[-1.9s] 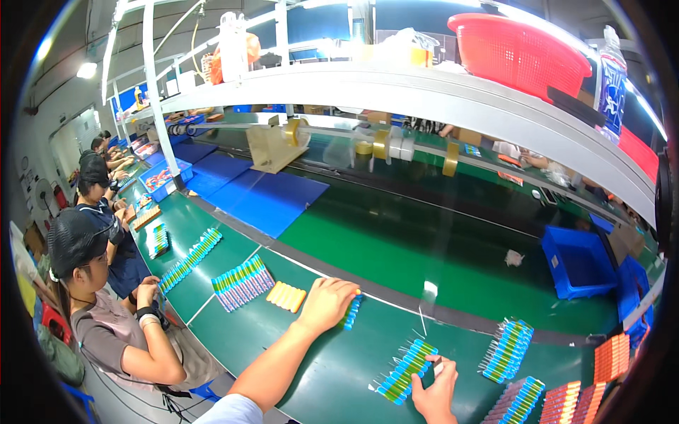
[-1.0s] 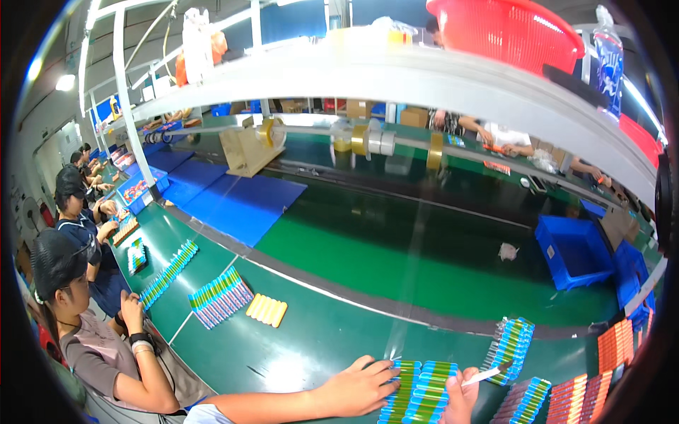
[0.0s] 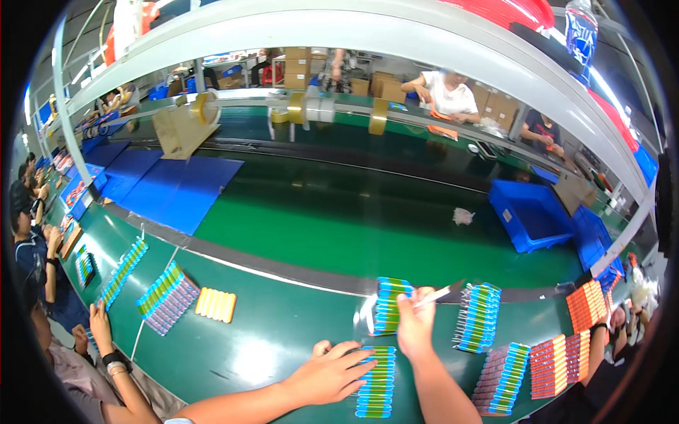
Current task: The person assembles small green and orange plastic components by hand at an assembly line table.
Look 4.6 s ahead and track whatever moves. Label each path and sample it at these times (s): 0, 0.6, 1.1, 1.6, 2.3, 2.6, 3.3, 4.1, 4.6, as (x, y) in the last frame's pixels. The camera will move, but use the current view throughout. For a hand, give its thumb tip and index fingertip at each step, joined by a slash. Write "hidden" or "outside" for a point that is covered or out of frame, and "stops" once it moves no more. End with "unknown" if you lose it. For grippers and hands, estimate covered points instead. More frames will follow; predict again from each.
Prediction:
white-handled knife: (438, 295) (436, 303) (436, 314) (412, 328) (397, 270) (416, 268) (420, 365) stops
blue-green component strip: (376, 382) (377, 387) (375, 386) (374, 390) (370, 398) (367, 379) (358, 407) outside outside
blue-green component strip: (393, 305) (388, 317) (393, 307) (381, 316) (378, 332) (371, 328) (376, 356) (361, 382) (362, 387)
blue-green component strip: (511, 378) (511, 378) (511, 378) (511, 378) (511, 378) (511, 378) (506, 366) (410, 338) (369, 324)
left hand: (364, 384)/(373, 365) (363, 390)/(370, 368) (366, 395)/(372, 370) (360, 393)/(370, 372) (369, 401)/(368, 371) (355, 380)/(365, 361) (368, 388)/(365, 379) (366, 380)/(371, 355) (364, 384)/(366, 364)
right hand: (400, 297)/(418, 298) (393, 304)/(413, 306) (397, 302)/(417, 305) (382, 311)/(400, 313) (388, 298)/(401, 286) (396, 290)/(408, 290) (514, 359)/(529, 351) (428, 303)/(426, 301) (382, 295)/(382, 291)

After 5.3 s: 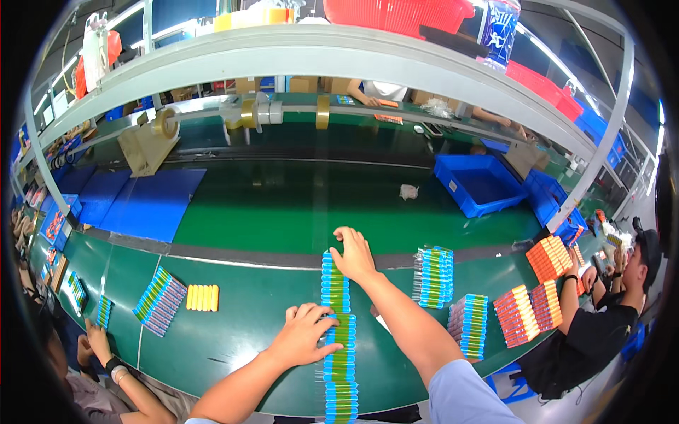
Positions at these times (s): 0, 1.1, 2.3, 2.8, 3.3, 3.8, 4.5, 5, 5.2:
white-handled knife: (380, 319) (385, 301) (380, 322) (379, 325) (353, 343) (356, 360) (378, 347) (376, 319) (361, 337)
blue-green component strip: (341, 403) hidden (342, 363) (341, 365) (341, 367) (346, 377) (329, 373) (315, 357) (336, 361)
blue-green component strip: (339, 348) (344, 335) (344, 313) (342, 314) (342, 317) (352, 328) (340, 325) (309, 301) (320, 285)
blue-green component strip: (335, 282) (338, 273) (338, 263) (345, 263) (341, 263) (353, 273) (343, 272) (340, 264) (342, 263)
left hand: (341, 347)/(337, 325) (345, 374)/(333, 334) (328, 347)/(300, 301) (328, 343)/(312, 305) (328, 350)/(325, 322) (334, 358)/(333, 331) (323, 359)/(321, 322) (316, 341)/(292, 293) (323, 343)/(290, 287)
right hand: (338, 248)/(342, 235) (387, 312)/(389, 302) (349, 340)/(366, 324) (379, 332)/(383, 332) (366, 344)/(369, 340) (354, 358)/(365, 353) (393, 348)/(388, 345) (389, 322)/(378, 335) (336, 360)/(354, 344)

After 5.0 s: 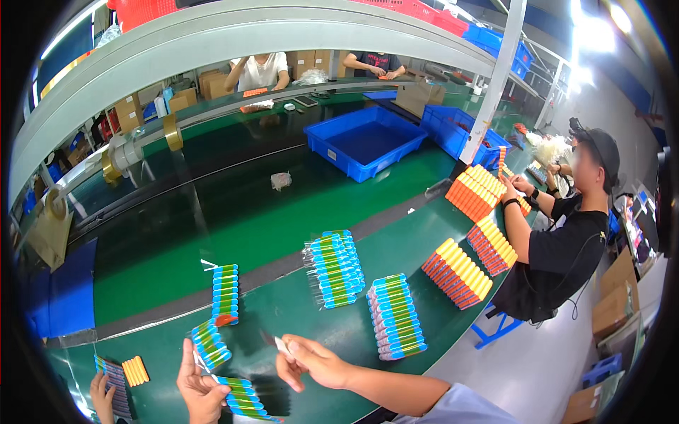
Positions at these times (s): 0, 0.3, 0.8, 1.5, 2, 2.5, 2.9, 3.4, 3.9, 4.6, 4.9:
white-handled knife: (279, 344) (283, 361) (308, 321) (297, 358) (297, 360) (296, 362) (296, 365) (320, 352) (375, 291) (343, 319) (349, 330)
blue-green component strip: (244, 399) (265, 397) (268, 339) (271, 341) (286, 301) (274, 306) (274, 306) (274, 306) (274, 306) (291, 304) (284, 339)
blue-green component strip: (210, 344) (211, 325) (261, 373) (251, 405) (256, 402) (263, 405) (267, 412) (281, 406) (307, 328) (289, 367) (300, 354)
blue-green component strip: (225, 294) (222, 293) (194, 330) (203, 341) (210, 337) (215, 340) (224, 342) (173, 340) (186, 344) stops
left hand: (233, 385)/(196, 341) (240, 384)/(191, 335) (283, 409)/(259, 388) (247, 388)/(211, 341) (251, 385)/(233, 361) (259, 395)/(243, 359) (271, 398)/(253, 358) (276, 415)/(216, 344) (216, 363)/(208, 358) (277, 291)/(272, 284) (268, 331)/(270, 326)
right hand: (290, 347)/(289, 362) (267, 395)/(276, 373) (289, 348)/(294, 334) (277, 395)/(287, 374) (286, 357)/(297, 333) (286, 382)/(291, 372) (318, 356)/(312, 361) (296, 397)/(302, 363) (317, 317)/(349, 300) (292, 345)/(314, 331) (299, 330)/(325, 324)

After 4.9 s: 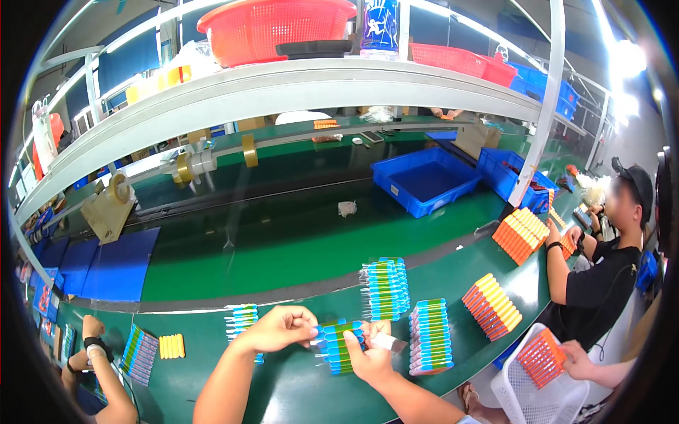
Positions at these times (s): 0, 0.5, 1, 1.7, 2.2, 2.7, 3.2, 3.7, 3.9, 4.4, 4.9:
white-handled knife: (387, 342) (376, 354) (383, 351) (390, 338) (429, 320) (384, 349) (367, 364) (373, 364) (372, 365) (359, 343) (344, 372)
blue-green component strip: (333, 335) (337, 350) (326, 363) (294, 337) (222, 281) (300, 346) (320, 359) (321, 331) (320, 317) stops
blue-green component strip: (343, 351) (338, 357) (327, 371) (323, 355) (382, 325) (331, 355) (330, 365) (322, 335) (321, 319) stops
blue-green component strip: (244, 329) (244, 329) (244, 329) (244, 329) (244, 329) (244, 329) (244, 329) (244, 329) (244, 329) (267, 352) (276, 362)
left hand: (316, 333)/(318, 330) (314, 350)/(330, 342) (322, 351)/(327, 340) (307, 364)/(304, 336) (214, 283)/(208, 275) (291, 340)/(303, 344) (317, 367)/(321, 350) (324, 321)/(321, 319) (306, 297)/(291, 266) (285, 384)/(278, 361) (288, 371)/(288, 357)
right hand: (344, 336)/(367, 334) (338, 343)/(363, 341) (333, 346)/(363, 341) (333, 352)/(361, 340) (379, 327)/(400, 322) (339, 351)/(359, 344) (326, 357)/(351, 355) (333, 358)/(359, 349) (334, 358)/(359, 349) (334, 345)/(364, 332) (352, 379)/(372, 356)

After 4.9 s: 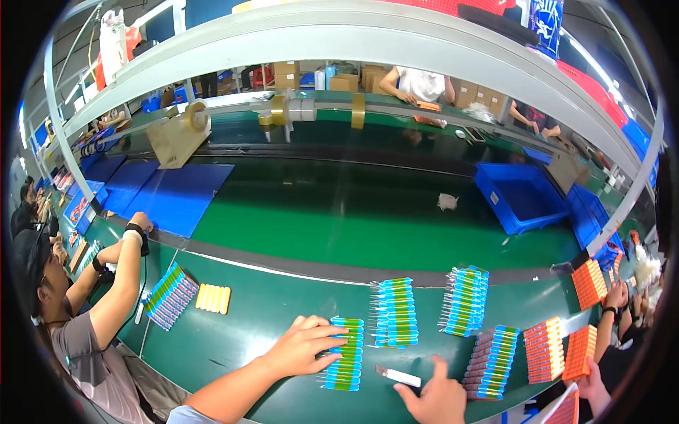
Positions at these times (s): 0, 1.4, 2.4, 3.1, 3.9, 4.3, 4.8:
blue-green component strip: (343, 354) (333, 357) (331, 356) (341, 381) stops
blue-green component strip: (499, 361) (352, 291) (340, 286) (346, 314) (351, 315) (353, 318) (354, 319)
blue-green component strip: hidden (495, 362) (495, 362) (501, 362) (411, 318) (363, 256) (358, 259)
left hand: (338, 358)/(345, 343) (338, 356)/(342, 338) (332, 357)/(334, 336) (325, 353)/(335, 333) (348, 311)/(350, 295) (350, 313)/(349, 298) (350, 316)/(349, 301)
right hand: (405, 385)/(432, 366) (362, 264)/(358, 257) (345, 200)/(351, 194) (510, 337)/(516, 329) (406, 303)/(408, 296) (376, 235)/(374, 232) (371, 239)/(372, 238)

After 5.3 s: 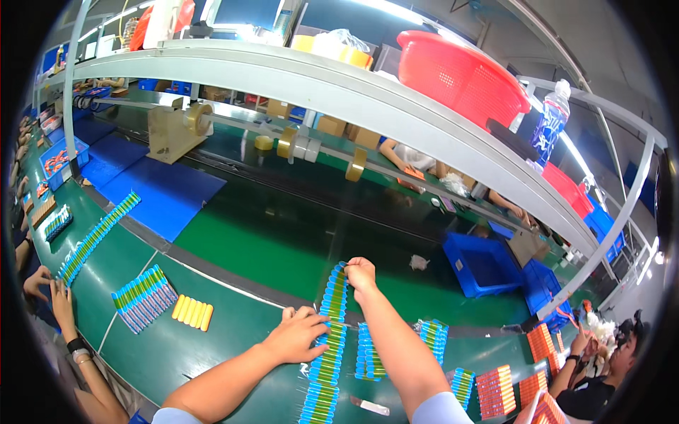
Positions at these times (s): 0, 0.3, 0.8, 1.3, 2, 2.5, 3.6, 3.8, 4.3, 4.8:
white-handled knife: (370, 406) (370, 406) (370, 406) (355, 402) (364, 410) (373, 374) hidden hidden (332, 390) (363, 370)
blue-green component strip: (318, 408) (321, 400) (315, 399) (322, 393) (308, 395) (312, 403) (319, 415) (323, 416) (312, 417) (304, 415)
blue-green component strip: (327, 355) (327, 356) (324, 349) (330, 352) (311, 339) (323, 344) (338, 355) (342, 358) (330, 356) (313, 330)
blue-green component strip: (335, 293) (332, 298) (334, 293) (345, 297) (320, 290) (330, 289) (358, 296) (361, 294) (340, 295) (311, 280)
left hand: (326, 348)/(326, 332) (327, 349)/(327, 333) (326, 346)/(329, 326) (313, 383)/(308, 355) (300, 362)/(288, 342) (302, 367)/(302, 340) (312, 393)/(308, 348) (313, 395)/(313, 357) (314, 398)/(318, 367) (313, 402)/(305, 339)
right hand: (346, 270)/(348, 264) (340, 274)/(340, 269) (354, 285)/(359, 272) (357, 397)/(369, 380) (377, 404)/(377, 406) (371, 379)/(377, 376) (342, 395)/(350, 388) (340, 396)/(352, 391) (342, 399)/(342, 388) (376, 375)/(373, 368)

